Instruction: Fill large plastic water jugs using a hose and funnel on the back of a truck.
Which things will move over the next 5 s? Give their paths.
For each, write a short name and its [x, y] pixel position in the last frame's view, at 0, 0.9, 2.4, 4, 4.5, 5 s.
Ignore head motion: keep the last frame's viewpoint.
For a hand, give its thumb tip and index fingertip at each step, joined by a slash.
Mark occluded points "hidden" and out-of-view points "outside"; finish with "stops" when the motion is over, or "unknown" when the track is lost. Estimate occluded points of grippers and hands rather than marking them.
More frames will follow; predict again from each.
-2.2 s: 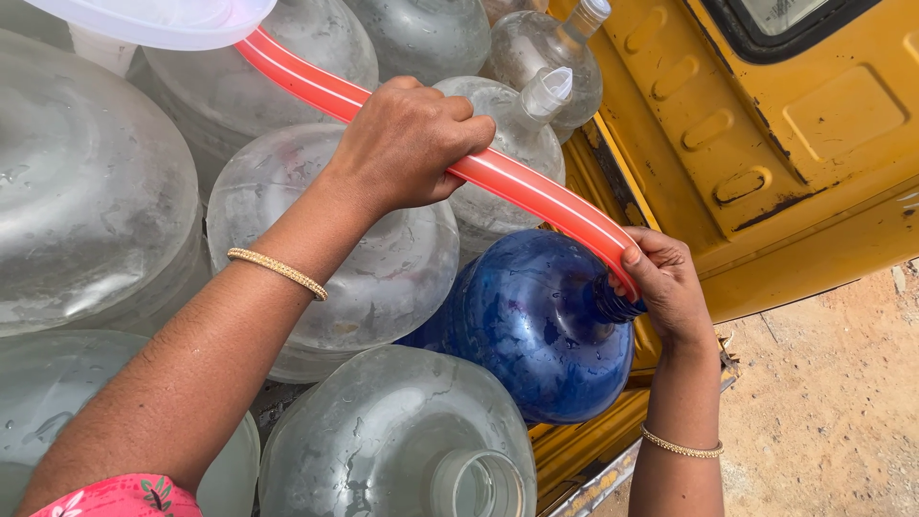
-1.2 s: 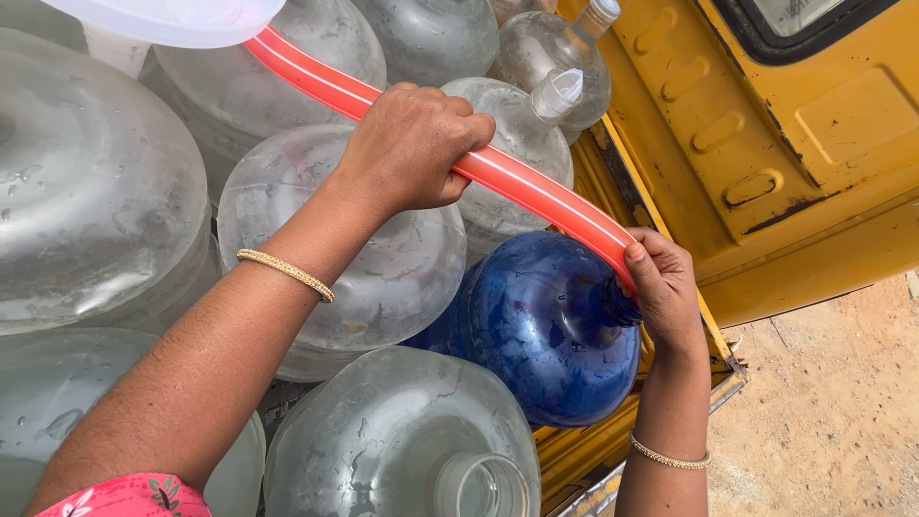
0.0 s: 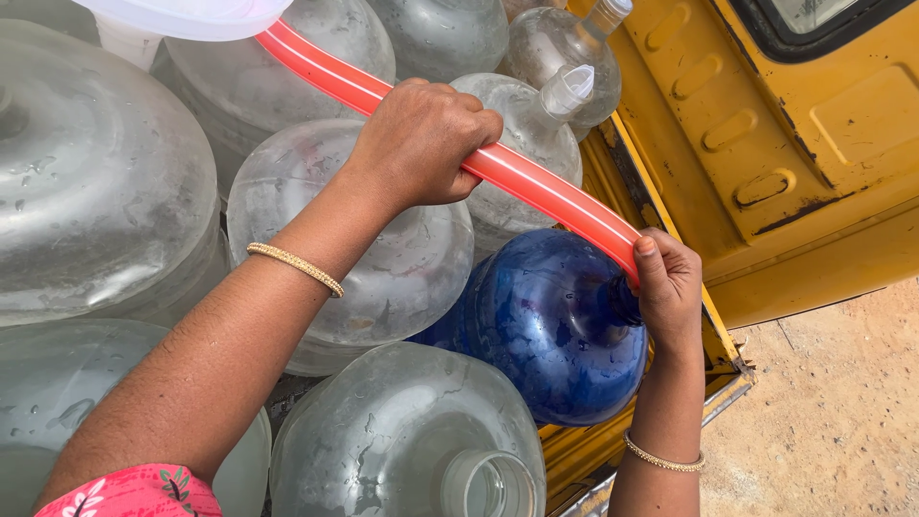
red hose with white stripes: [505, 169] [522, 153] [516, 170] [655, 72] [581, 66] [388, 51]
left hand: [475, 156]/[464, 150] [491, 146]/[470, 135] [478, 155]/[468, 145] [517, 69]/[489, 51] unknown
right hand: [645, 238]/[625, 267] [693, 200]/[665, 235] [658, 247]/[640, 257] [764, 167]/[719, 199] outside/[582, 55] [498, 98]/[472, 120]

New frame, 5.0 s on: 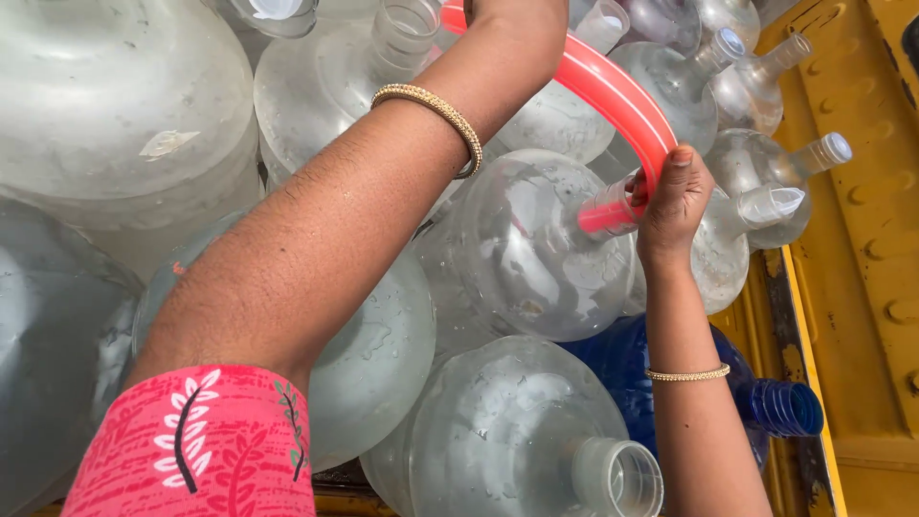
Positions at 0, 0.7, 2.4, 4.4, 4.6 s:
red hose with white stripes: [617, 98] [428, 41] [436, 51] hidden [665, 155]
white plastic funnel: [483, 44] [483, 44] outside [757, 162] [721, 146]
right hand: [701, 154]/[659, 167] outside/[617, 25] outside [826, 96]/[757, 103] outside

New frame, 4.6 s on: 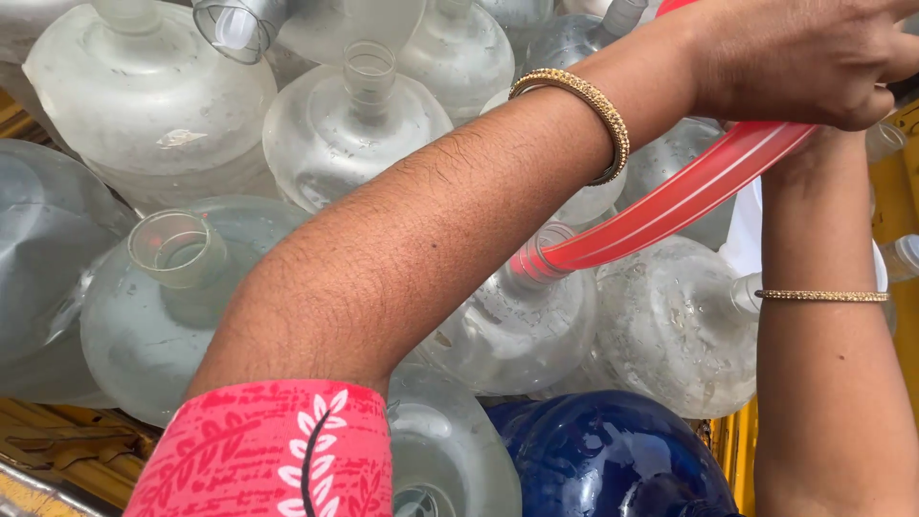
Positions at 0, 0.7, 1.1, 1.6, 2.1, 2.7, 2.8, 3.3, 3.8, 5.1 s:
red hose with white stripes: [696, 190] [803, 147] [735, 85] [683, 90] [675, 86] [684, 99] [684, 96] [698, 107] [708, 107] [702, 144]
left hand: [846, 81]/[833, 70] [690, 246]/[626, 255] [655, 225]/[624, 242] [630, 233]/[623, 230] [620, 193]/[618, 228] [617, 210]/[626, 212] [619, 211]/[625, 212] [632, 210]/[616, 217] [635, 225]/[631, 215] [634, 236]/[639, 209]
right hand: outside/[803, 27] [886, 95]/[861, 86] [764, 100]/[728, 111] [691, 134]/[654, 130] [664, 122]/[638, 115] [658, 146]/[658, 152] [658, 145]/[658, 151] [663, 134]/[660, 148] [668, 137]/[668, 144] [666, 148]/[668, 152]

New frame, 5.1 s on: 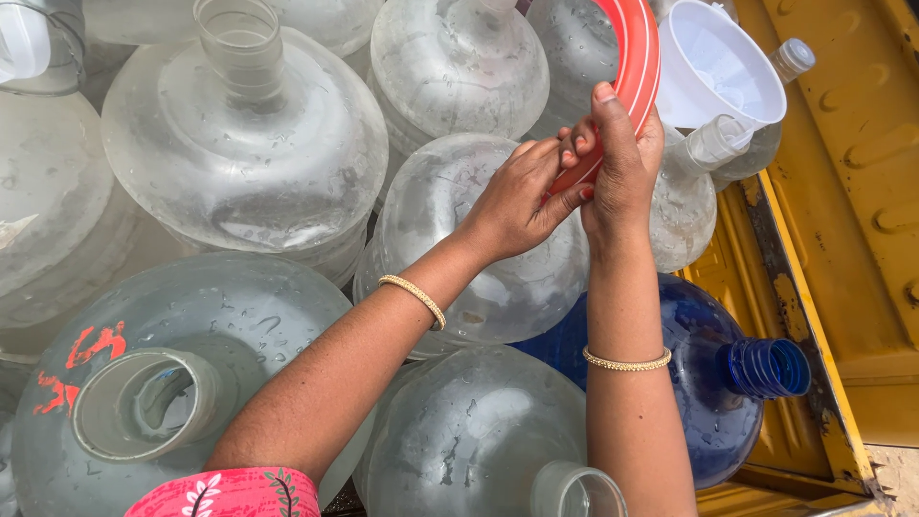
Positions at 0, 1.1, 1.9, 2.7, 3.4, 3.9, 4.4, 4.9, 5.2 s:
red hose with white stripes: [639, 69] [584, 141] [603, 19] [605, 34] [604, 31] [595, 30] [597, 31] [604, 28] [603, 26]
left hand: [594, 195]/[583, 157] [588, 171]/[580, 138] [584, 179]/[571, 139] stops
right hand: [607, 89]/[603, 88] [599, 83]/[601, 89] [624, 50]/[593, 50] [608, 55]/[580, 63] stops

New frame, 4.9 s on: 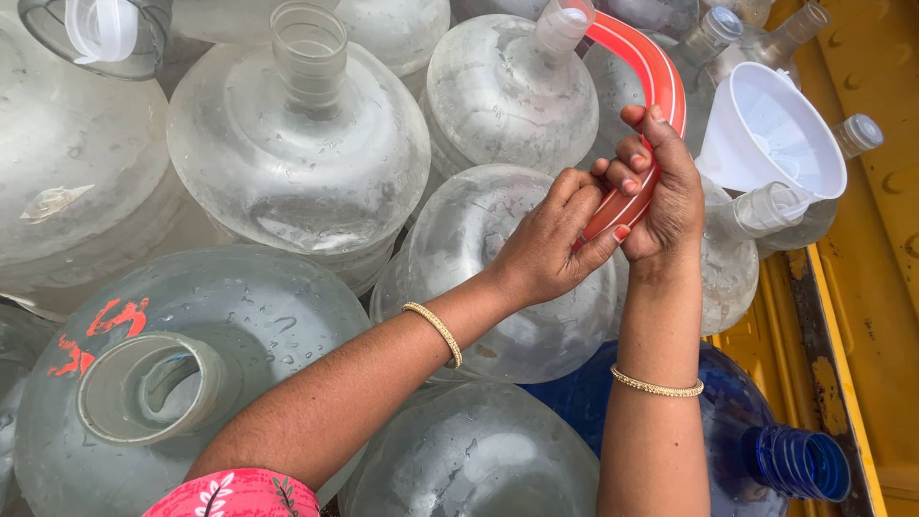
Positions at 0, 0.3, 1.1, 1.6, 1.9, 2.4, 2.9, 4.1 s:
red hose with white stripes: [663, 89] [662, 87] [662, 87] [660, 89] [662, 89] [657, 88] [653, 92] [638, 94]
right hand: [663, 113]/[632, 115] [663, 113]/[632, 114] [662, 109]/[632, 112] [662, 112]/[630, 115] [664, 114]/[631, 115] [661, 112]/[629, 115] [659, 115]/[625, 118] [654, 120]/[627, 132]

